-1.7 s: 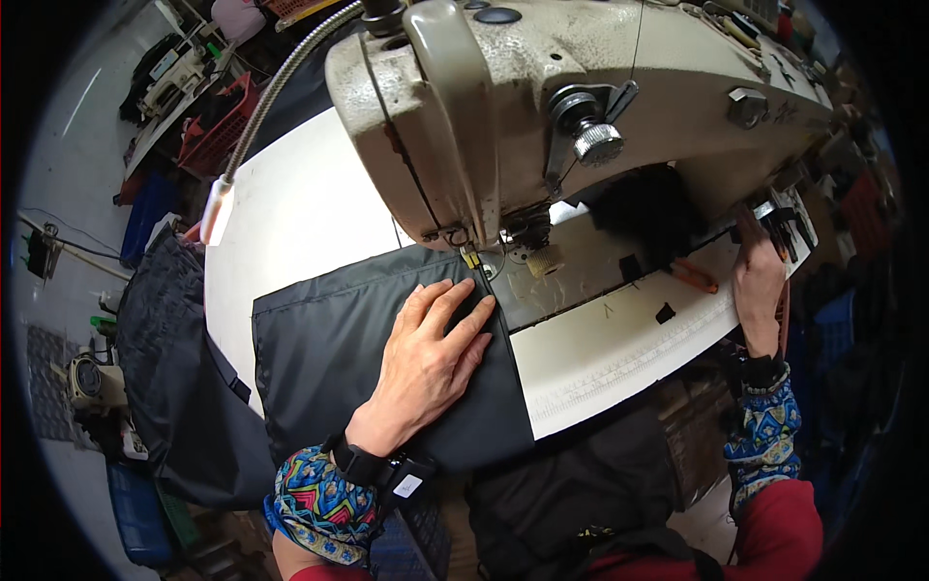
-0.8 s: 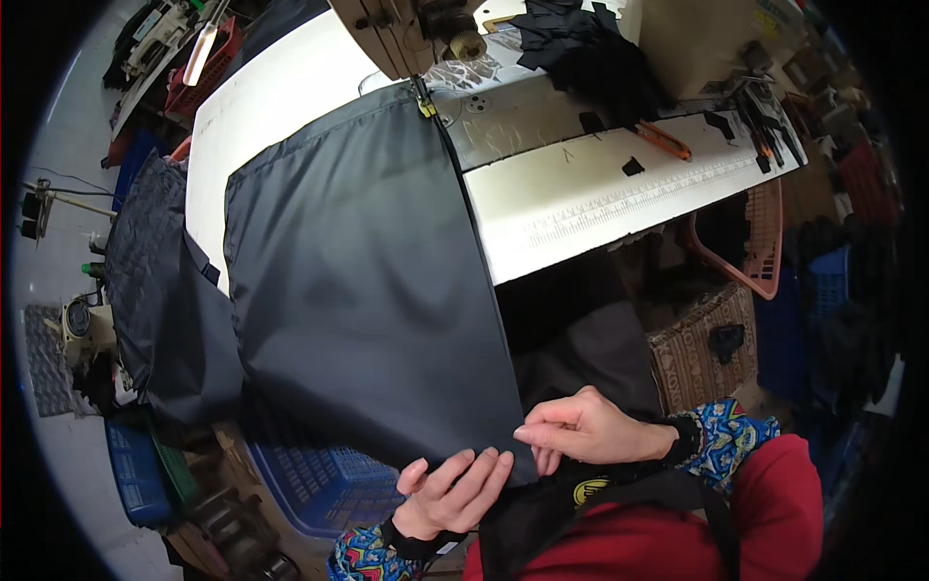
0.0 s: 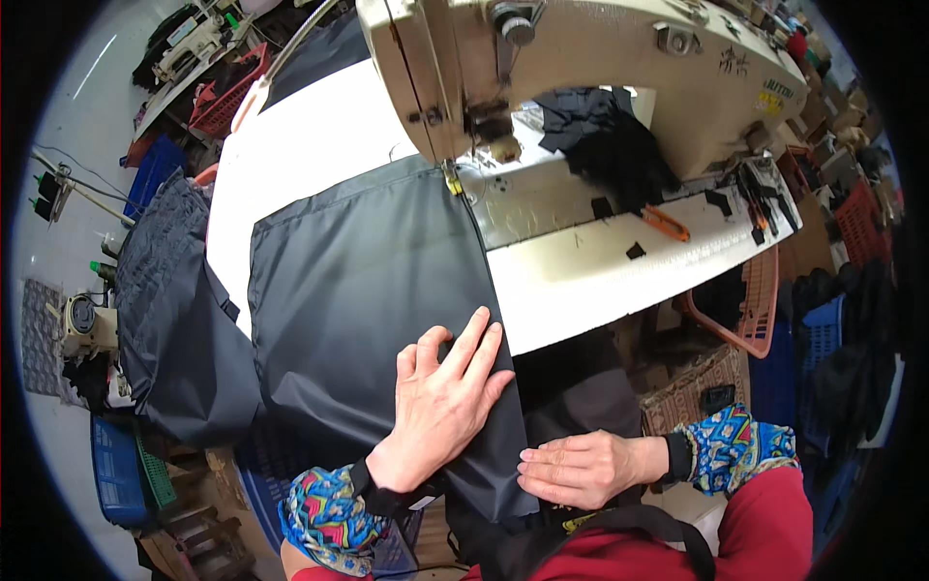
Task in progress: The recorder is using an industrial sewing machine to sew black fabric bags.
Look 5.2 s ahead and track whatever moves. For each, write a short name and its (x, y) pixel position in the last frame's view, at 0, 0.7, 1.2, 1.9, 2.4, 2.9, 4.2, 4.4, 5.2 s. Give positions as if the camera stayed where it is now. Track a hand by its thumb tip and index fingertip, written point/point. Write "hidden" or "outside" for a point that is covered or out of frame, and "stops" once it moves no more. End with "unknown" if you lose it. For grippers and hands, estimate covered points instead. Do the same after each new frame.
black fabric bag: (380, 320) (362, 260) (362, 234) (333, 187) (350, 194) (350, 194) (332, 191) (341, 193) (328, 159)
short black webbing strip: hidden hidden hidden (550, 147) (503, 344) (523, 386) (461, 228) (470, 228) hidden
left hand: (498, 380)/(496, 331) (479, 294)/(471, 253) (458, 363)/(481, 318) (419, 263)/(449, 232) (488, 383)/(495, 377) (503, 395)/(510, 388) (434, 242)/(438, 211) (431, 252)/(445, 231) (431, 206)/(447, 184)
right hand: (543, 484)/(530, 474) (538, 397)/(525, 386) (514, 328)/(496, 310) (572, 186)/(554, 153) (539, 388)/(521, 372) (532, 379)/(538, 368) (501, 253)/(484, 233) (499, 248)/(484, 229) (745, 210)/(740, 170)

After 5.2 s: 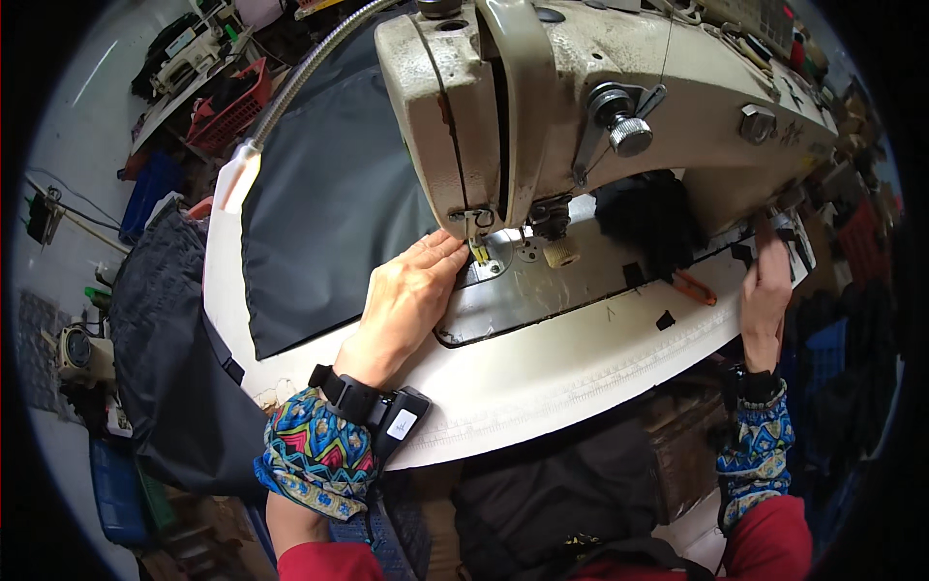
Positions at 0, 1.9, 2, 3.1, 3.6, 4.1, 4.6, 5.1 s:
black fabric bag: (334, 211) (304, 89) (304, 89) (304, 89) hidden hidden hidden hidden
black fabric panel: hidden (364, 370) (370, 364) (447, 344) (491, 369) (501, 385) (505, 404) (496, 399)
black fabric panel: hidden (163, 373) (166, 364) (314, 375) (356, 392) (364, 405) (373, 398) (378, 400)
left hand: (449, 268)/(467, 246) (220, 378)/(206, 370) (227, 373)/(216, 363) (372, 401)/(362, 363) (425, 307)/(419, 290) (454, 310)/(448, 305) stops
right hand: (764, 261)/(762, 221) (538, 466)/(505, 425) (541, 464)/(508, 422) (493, 460)/(459, 440) (511, 459)/(483, 442) (519, 467)/(496, 452) (533, 381)/(500, 350) (529, 363)/(500, 336)

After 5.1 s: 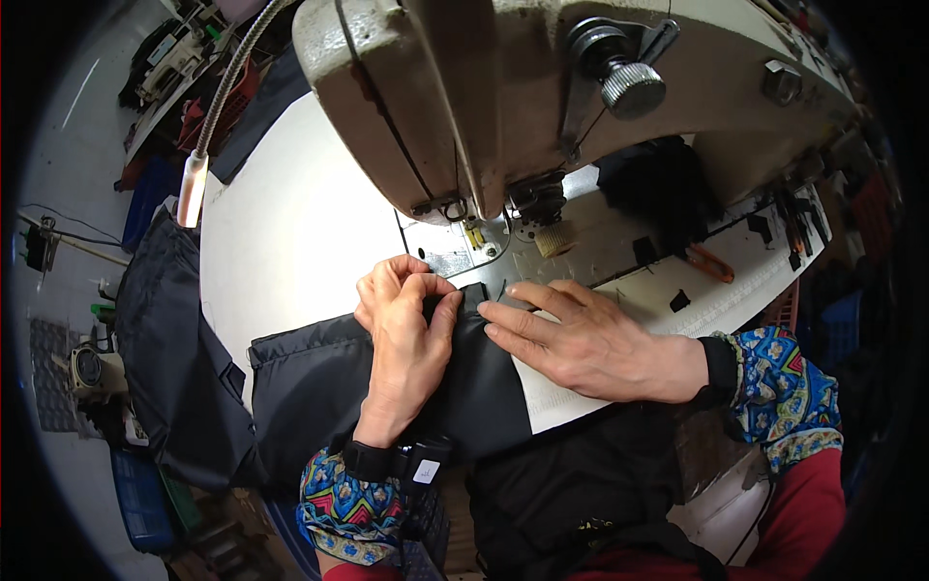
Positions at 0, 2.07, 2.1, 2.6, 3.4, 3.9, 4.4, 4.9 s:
black fabric panel: (377, 399) (414, 420) (413, 419) (422, 467) (374, 379) (364, 338) (363, 298) (341, 280)
left hand: (454, 301)/(448, 293) (537, 541)/(533, 501) (534, 545)/(539, 514) (525, 564)/(538, 550) (511, 380)/(509, 340) (484, 342)/(480, 296) (481, 389)/(498, 356) (435, 332)/(465, 296)
right hand: (534, 353)/(502, 325) (538, 512)/(540, 505) (540, 520)/(552, 518) (568, 548)/(553, 544) (571, 500)/(555, 492) (561, 445)/(543, 435) (554, 391)/(530, 370) (721, 272)/(715, 247)

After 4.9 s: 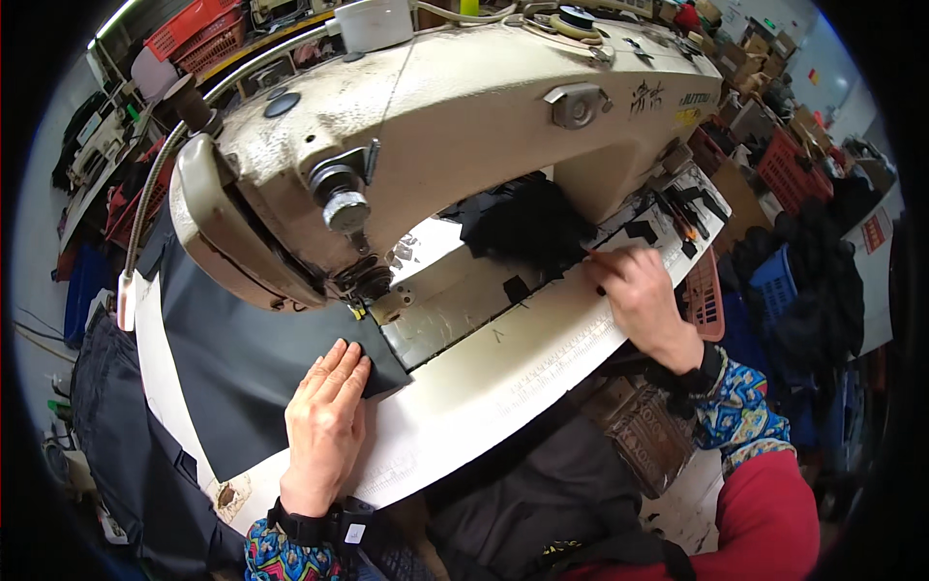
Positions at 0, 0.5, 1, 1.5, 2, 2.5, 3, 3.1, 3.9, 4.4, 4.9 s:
black fabric panel: (254, 363) (277, 366) (264, 349) stops
short black webbing strip: hidden hidden (460, 308) (479, 379) (464, 435) (455, 442) (457, 446) (455, 453) (454, 464) (456, 474) (450, 466)
pile of black webbing strips: (525, 225) (521, 237) (508, 242) stops
left hand: (346, 398)/(364, 362) (381, 437)/(364, 401) (392, 431)/(381, 399) (458, 491)/(460, 481) (477, 467)/(461, 438) (460, 468)/(451, 437) (456, 463)/(454, 437) (451, 461)/(453, 442) (439, 476)/(446, 466) (436, 479)/(449, 466) (426, 467)/(434, 456)
right hand: (605, 283)/(592, 263) (441, 206)/(439, 186) (497, 324)/(468, 300) (502, 395)/(493, 383) (468, 448)/(471, 450) (460, 455)/(461, 440) (461, 442)/(457, 434) (464, 443)/(460, 436) (469, 469)/(464, 458) (465, 463)/(454, 461) (474, 433)/(475, 426)

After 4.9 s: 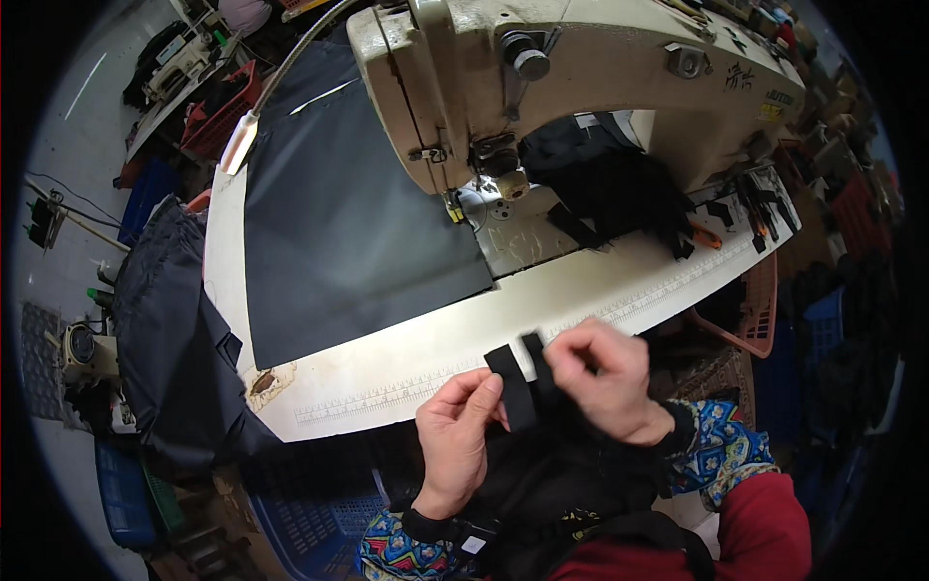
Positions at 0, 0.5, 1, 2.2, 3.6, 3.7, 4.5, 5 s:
black fabric panel: (353, 232) (353, 232) (353, 232) (338, 225) (326, 182) (323, 183) (256, 194) hidden
short black webbing strip: (511, 385) (514, 374) (513, 372) (466, 264) hidden hidden hidden hidden
short black webbing strip: (537, 359) (600, 256) stops
left hand: (488, 381)/(498, 372) (501, 389)/(507, 378) (500, 388)/(508, 379) (457, 291)/(460, 271) (435, 229)/(447, 213) (434, 231)/(446, 215) (240, 234)/(243, 225) (265, 492)/(267, 476)
right hand: (546, 353)/(547, 347) (538, 387)/(534, 371) (526, 378)/(526, 372) (518, 296)/(498, 271) (747, 230)/(742, 196) (741, 232)/(732, 198) (540, 369)/(517, 356) (382, 350)/(327, 314)

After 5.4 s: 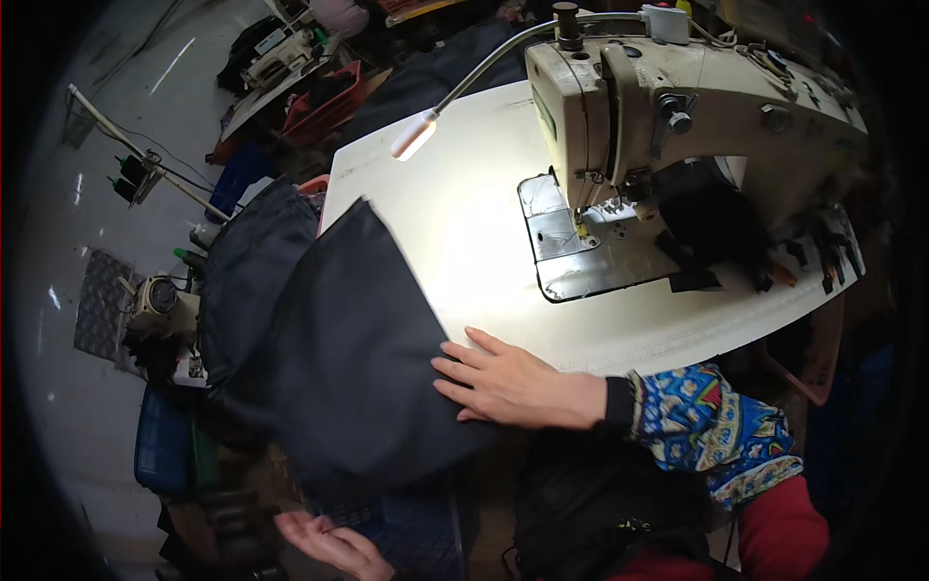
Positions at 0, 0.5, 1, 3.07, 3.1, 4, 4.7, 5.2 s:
black fabric panel: (370, 363) (448, 326) (465, 348) (477, 307) (478, 307) (502, 364) (487, 329) (489, 295)
left hand: (316, 522)/(290, 501) (511, 374)/(512, 346) (540, 292)/(537, 285) (579, 303)/(590, 269) (581, 303)/(591, 269) (557, 527)/(576, 516) (591, 332)/(592, 296) (580, 318)/(582, 282)
right hand: (460, 419)/(440, 381) (558, 423)/(542, 384) (603, 417)/(580, 389) (811, 265)/(806, 237) (815, 265)/(809, 237) (617, 497)/(608, 483) (621, 486)/(609, 476) (625, 427)/(615, 417)

